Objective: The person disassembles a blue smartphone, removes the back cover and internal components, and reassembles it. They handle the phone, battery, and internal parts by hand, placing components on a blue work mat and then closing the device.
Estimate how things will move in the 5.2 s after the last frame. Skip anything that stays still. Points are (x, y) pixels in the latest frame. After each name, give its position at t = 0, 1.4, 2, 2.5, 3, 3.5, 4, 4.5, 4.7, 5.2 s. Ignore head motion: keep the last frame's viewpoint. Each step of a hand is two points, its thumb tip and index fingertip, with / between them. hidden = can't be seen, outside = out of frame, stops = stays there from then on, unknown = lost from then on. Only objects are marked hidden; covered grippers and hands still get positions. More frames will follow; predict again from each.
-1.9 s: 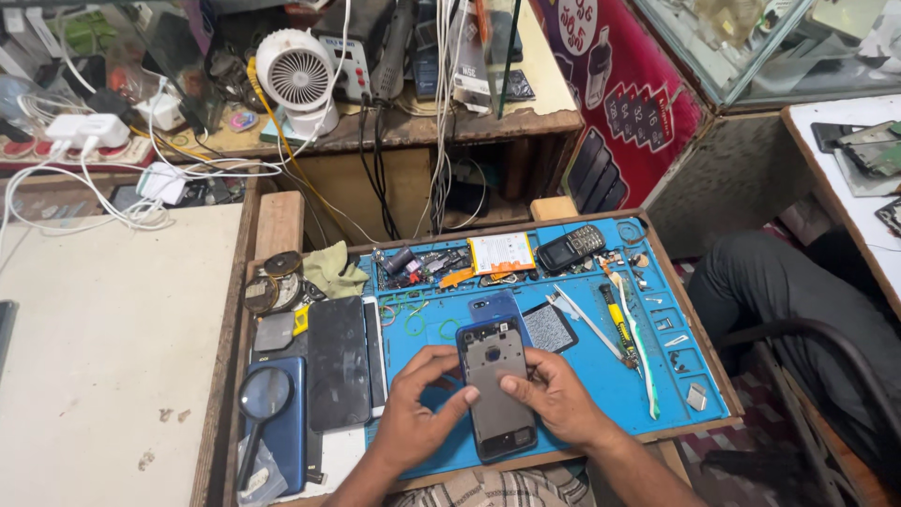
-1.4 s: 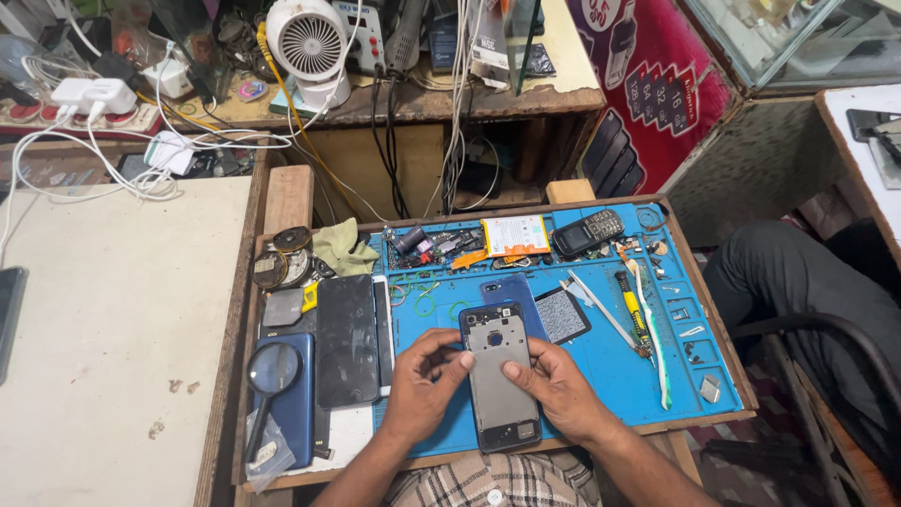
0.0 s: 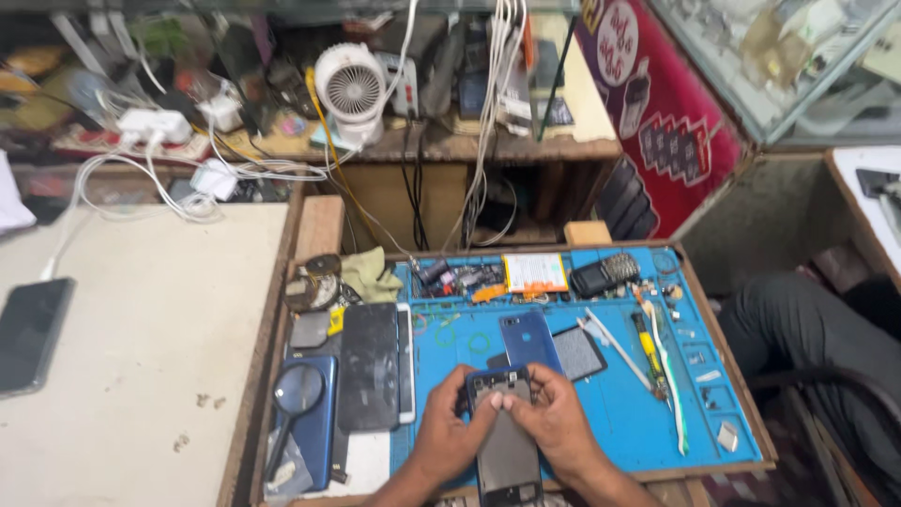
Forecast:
smartphone body with screen and battery: (505, 439) (508, 412) (515, 425) (488, 435) (495, 431) (478, 445) (487, 433) (527, 329) (506, 348) (483, 374)
phone midframe with silver plate: (505, 439) (508, 411) (515, 423) (488, 434) (495, 429) (478, 443) (484, 430) (533, 325) (511, 344) (488, 371)
left hand: (500, 399)/(492, 391) (512, 414)/(520, 375) (526, 418)/(527, 380) (490, 395)/(491, 359) (496, 409)/(502, 358) (479, 395)/(507, 351) (465, 372)/(516, 369) (503, 391)/(487, 348) (538, 418)/(467, 337) (491, 373)/(430, 318)
right hand: (504, 401)/(501, 383) (525, 402)/(527, 360) (539, 411)/(540, 375) (639, 344)/(644, 331) (624, 358)/(625, 336) (554, 386)/(549, 351) (553, 397)/(536, 380) (577, 365)/(574, 347) (549, 386)/(553, 365) (513, 413)/(515, 389)

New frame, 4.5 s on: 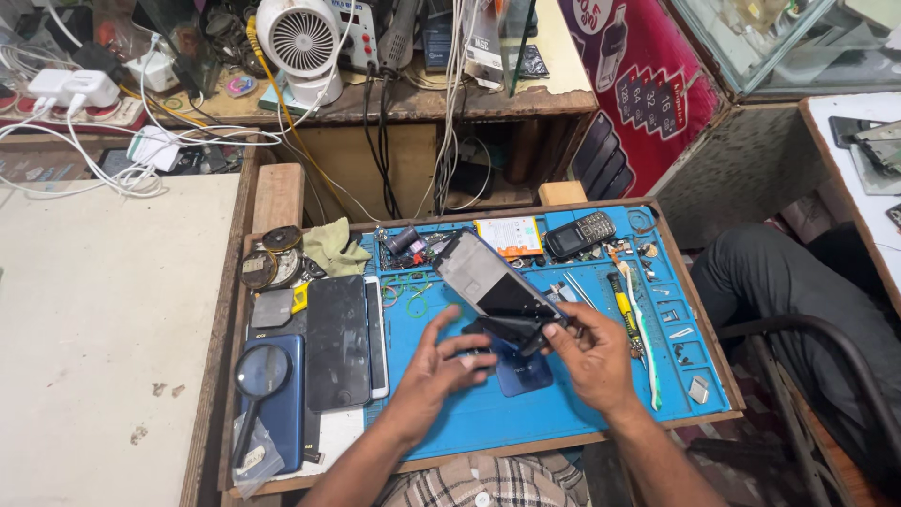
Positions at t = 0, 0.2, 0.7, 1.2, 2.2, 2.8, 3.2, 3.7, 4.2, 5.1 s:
smartphone body with screen and battery: (496, 296) (474, 317) (450, 345) (443, 341) (430, 341) (430, 343) (431, 342) (425, 340) (419, 338) (427, 343)
phone midframe with silver plate: (501, 292) (479, 312) (455, 342) (451, 338) (448, 334) (449, 338) (448, 337) (441, 335) (434, 332) (444, 338)
left hand: (471, 361)/(455, 317) (507, 387)/(434, 307) (458, 344)/(393, 289) (466, 352)/(391, 288) (469, 361)/(382, 289) (470, 363)/(383, 290) (475, 362)/(386, 289) (462, 350)/(383, 291) (451, 357)/(366, 297) (471, 357)/(383, 290)
right hand: (547, 330)/(544, 311) (519, 353)/(522, 332) (482, 384)/(483, 358) (498, 380)/(488, 358) (492, 371)/(487, 357) (491, 375)/(483, 359) (491, 371)/(485, 363) (487, 364)/(483, 364) (482, 358)/(478, 358) (494, 369)/(491, 369)

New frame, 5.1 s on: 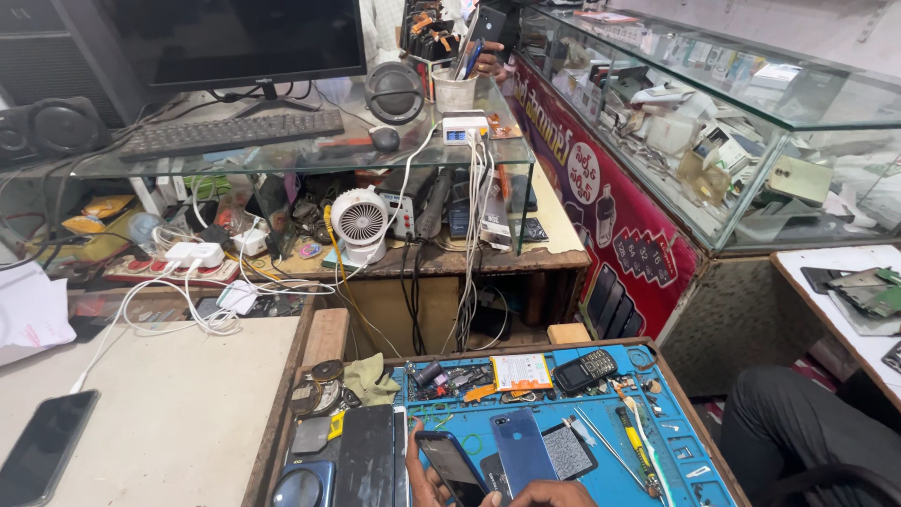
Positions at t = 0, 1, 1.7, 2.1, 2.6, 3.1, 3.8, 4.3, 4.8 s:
smartphone body with screen and battery: (455, 470) (465, 470) (457, 467) (456, 470) (479, 466) (545, 453) (469, 469) (490, 471) (519, 459)
phone midframe with silver plate: (470, 466) (480, 465) (472, 462) (471, 465) (508, 459) (547, 453) (475, 469) (496, 465) hidden
left hand: (494, 481)/(418, 414) (498, 483)/(425, 415) (490, 478)/(416, 414) (491, 479)/(418, 415) (515, 478)/(439, 405) (485, 496)/(471, 493) (469, 470)/(445, 434) outside/(405, 407) outside/(484, 448)
right hand: (520, 505)/outside outside/(522, 504) (524, 502)/(513, 495) (525, 504)/(513, 495) (527, 496)/(516, 483) (544, 471)/(546, 453) (517, 504)/(505, 488) (514, 498)/(513, 453) (529, 501)/(524, 451)

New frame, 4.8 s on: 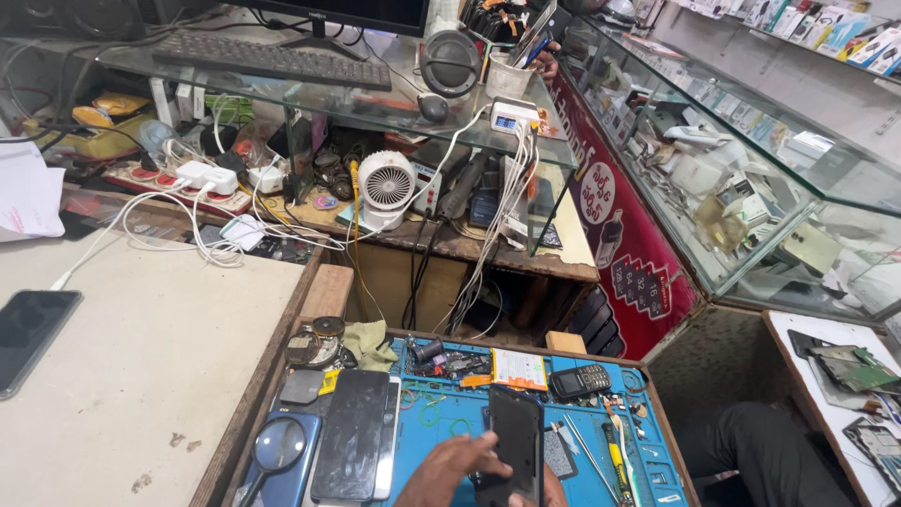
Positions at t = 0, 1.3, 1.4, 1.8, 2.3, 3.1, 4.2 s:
smartphone body with screen and battery: (512, 451) (465, 449) (464, 450) (461, 448) (457, 440) (470, 447) (474, 439)
left hand: (494, 497)/(490, 433) (485, 471)/(463, 443) (482, 466)/(457, 444) (480, 462)/(445, 432) (483, 464)/(452, 427) (488, 462)/(453, 417) (503, 467)/(448, 395)
right hand: (508, 491)/(510, 443) (485, 497)/(484, 453) (497, 503)/(485, 464) (498, 501)/(483, 471) (490, 496)/(480, 470) outside/(494, 470) (511, 503)/(507, 464)

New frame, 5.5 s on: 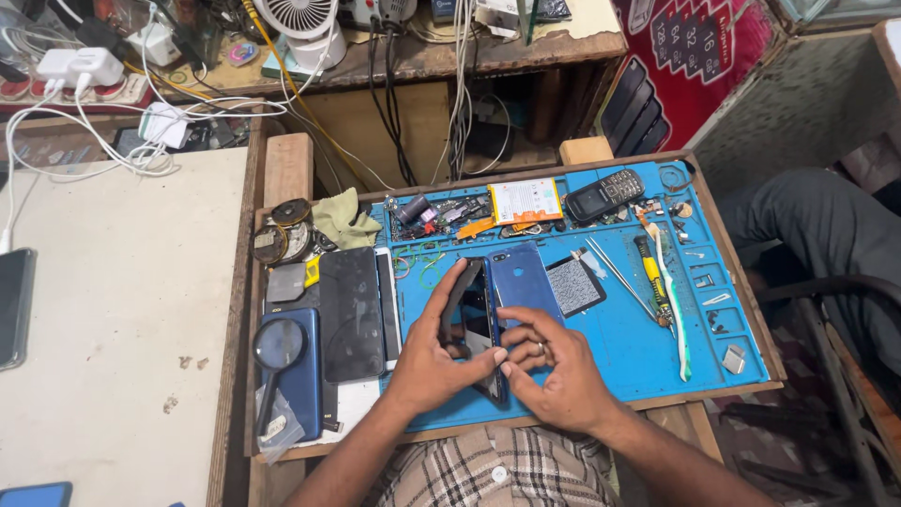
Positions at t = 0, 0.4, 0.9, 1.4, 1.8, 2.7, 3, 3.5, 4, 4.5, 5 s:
smartphone body with screen and battery: (479, 328) (505, 331) (514, 340) (519, 334) (498, 326) (459, 305) (455, 299) (458, 306) (451, 307) (453, 309) (461, 312)
phone midframe with silver plate: (493, 327) (511, 328) (518, 337) (522, 331) (505, 325) (471, 302) (468, 296) (467, 302) (459, 304) (460, 306) (469, 308)
left hand: (495, 358)/(461, 263) (522, 386)/(506, 281) (527, 390)/(524, 290) (523, 392)/(525, 287) (517, 358)/(496, 264) (485, 323)/(427, 250) (479, 319)/(421, 249) (470, 311)/(415, 261) (455, 307)/(413, 269) (466, 314)/(410, 266) (468, 324)/(413, 262)
right hand: (507, 367)/(501, 314) (543, 320)/(539, 275) (561, 311)/(548, 294) (561, 306)/(548, 291) (544, 320)/(533, 270) (507, 365)/(492, 303) (504, 365)/(489, 303) (500, 371)/(488, 312) (503, 367)/(481, 319) (503, 368)/(491, 318) (500, 369)/(492, 315)

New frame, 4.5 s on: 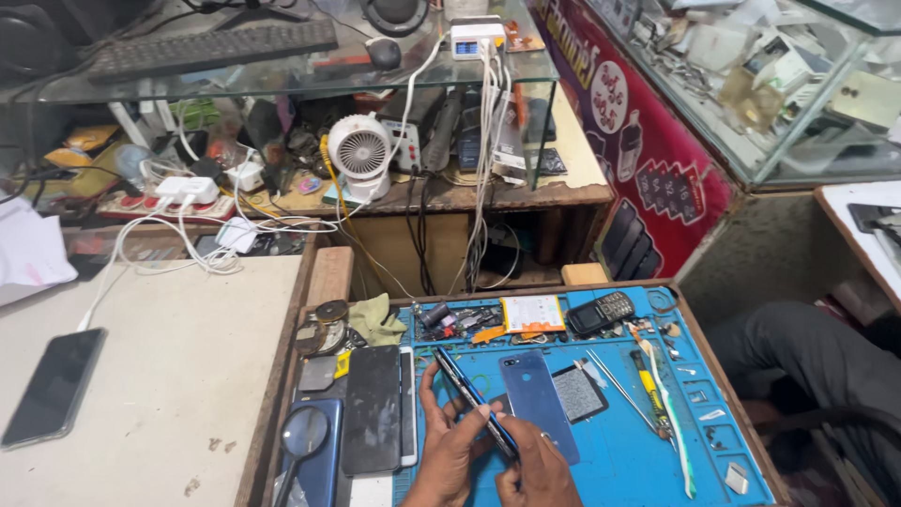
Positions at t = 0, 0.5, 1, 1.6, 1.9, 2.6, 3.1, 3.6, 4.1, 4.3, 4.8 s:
smartphone body with screen and battery: (473, 404) (480, 407) (471, 415) (463, 413) (465, 413) (445, 397) (428, 393) (443, 399) (445, 400) (447, 402) (483, 433)
phone midframe with silver plate: (480, 401) (487, 405) (491, 409) (518, 389) (518, 386) (507, 420) (488, 387) (494, 386) (498, 389) (502, 394) (528, 433)
left hand: (486, 407)/(438, 361) (487, 417)/(440, 358) (472, 425)/(445, 358) (463, 418)/(451, 364) (467, 426)/(456, 364) (454, 398)/(461, 375) (442, 390)/(438, 373) (454, 395)/(450, 375) (456, 394)/(456, 376) (453, 391)/(459, 376) (485, 416)/(495, 405)
right hand: (518, 470)/(507, 415) (515, 471)/(509, 413) (521, 461)/(510, 407) (534, 443)/(542, 384) (541, 426)/(542, 386) (558, 436)/(532, 399) (520, 462)/(522, 449) (489, 495)/(488, 469) (483, 477)/(487, 471) (499, 467)/(503, 458) (537, 405)/(541, 397)

